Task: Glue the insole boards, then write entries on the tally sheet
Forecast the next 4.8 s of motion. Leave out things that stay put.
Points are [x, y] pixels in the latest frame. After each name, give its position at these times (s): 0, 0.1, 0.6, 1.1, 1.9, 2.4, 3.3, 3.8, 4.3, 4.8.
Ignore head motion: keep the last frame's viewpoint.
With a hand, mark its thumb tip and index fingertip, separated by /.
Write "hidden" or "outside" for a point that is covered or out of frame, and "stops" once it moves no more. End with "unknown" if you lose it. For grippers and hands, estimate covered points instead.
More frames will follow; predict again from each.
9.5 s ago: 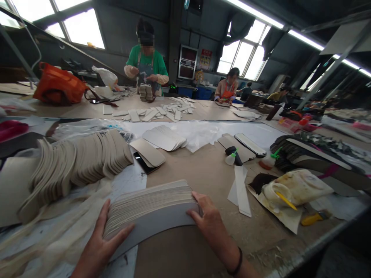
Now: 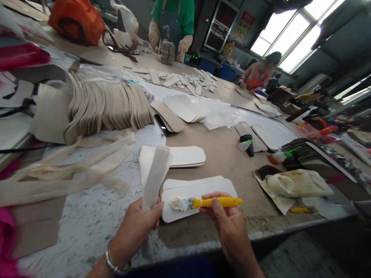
yellow-handled glue brush: [206, 203] [220, 201] [233, 205] [263, 203] [246, 204] [261, 202] [188, 205] [204, 209] [197, 206] [220, 213]
bunch of white fabric strips: [153, 181] [153, 180] [152, 181] [150, 184] [148, 189] [150, 189] [155, 225] [163, 230] [162, 224] [163, 236]
single white fabric strip: hidden hidden hidden hidden hidden hidden hidden [181, 201] [173, 197] [192, 180]
left hand: [166, 202]/[160, 211] [167, 201]/[160, 210] [166, 202]/[152, 220] unknown
right hand: [216, 199]/[211, 198] [223, 196]/[220, 196] [236, 201]/[229, 200] [265, 201]/[259, 197] [242, 203]/[236, 198] [259, 199]/[254, 196] [162, 218]/[177, 213] [182, 206]/[189, 207] [184, 200]/[185, 212] [198, 190]/[200, 185]

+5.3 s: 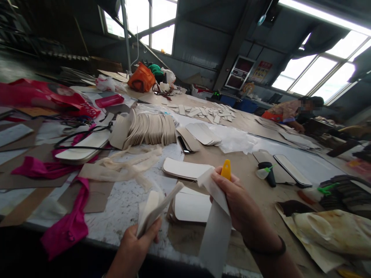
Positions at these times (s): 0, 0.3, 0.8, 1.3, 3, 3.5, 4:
single white insole board: [194, 207] [194, 207] [194, 207] [194, 207] [194, 207] [213, 195] [212, 200]
yellow-handled glue brush: [226, 174] [279, 184] [209, 197] [197, 198] [252, 211] [263, 211] hidden
bunch of white fabric strips: [152, 212] [104, 214] [159, 199] [157, 199] hidden [162, 196] [158, 202]
single white fabric strip: [216, 220] [257, 220] [218, 227] [209, 222] [201, 212] [207, 199] [211, 202]
left hand: [163, 217]/[153, 243] [118, 205]/[107, 226] [179, 202]/[173, 208] [177, 204]/[169, 208] unknown
right hand: [210, 170]/[215, 178] [241, 183]/[241, 195] [200, 202]/[206, 212] [194, 205]/[201, 208] [248, 208]/[244, 211] [248, 199]/[244, 195] unknown

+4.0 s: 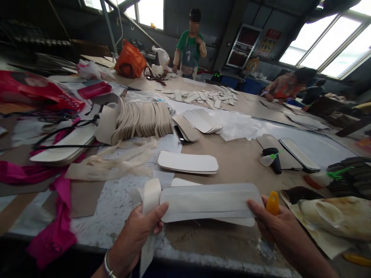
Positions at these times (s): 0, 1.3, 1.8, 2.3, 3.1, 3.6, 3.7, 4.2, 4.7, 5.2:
stack of white insole boards: [223, 219] [223, 219] [223, 219] [209, 201] [203, 211] stops
second stack of white insole boards: [188, 163] [188, 163] [188, 163] [188, 163] [188, 163] [192, 156] [194, 157] [190, 152] stops
single white insole board: [210, 203] [194, 209] [218, 171] [223, 178] [206, 180] [203, 175] [204, 174] [204, 169] stops
yellow-handled glue brush: hidden [259, 233] [273, 198] [264, 206] [247, 187] [242, 180] [243, 180] [244, 180] [268, 195] [208, 210]
bunch of white fabric strips: [150, 205] hidden [148, 178] [167, 180] [153, 172] [174, 155] [186, 149] [165, 144] [160, 172] [153, 215]
single white fabric strip: [210, 201] [199, 208] [222, 169] [224, 176] [207, 179] [204, 175] [205, 174] [205, 169] stops

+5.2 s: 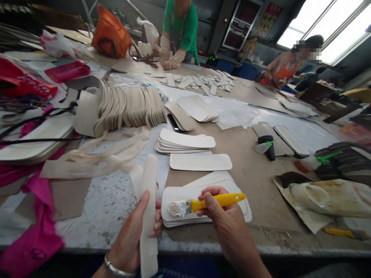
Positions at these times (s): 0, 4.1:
yellow-handled glue brush: [208, 204] [235, 201]
bunch of white fabric strips: [148, 212] [131, 202]
left hand: [157, 192]/[160, 207] [151, 203]/[153, 212]
right hand: [206, 191]/[204, 194] [217, 202]/[227, 214]

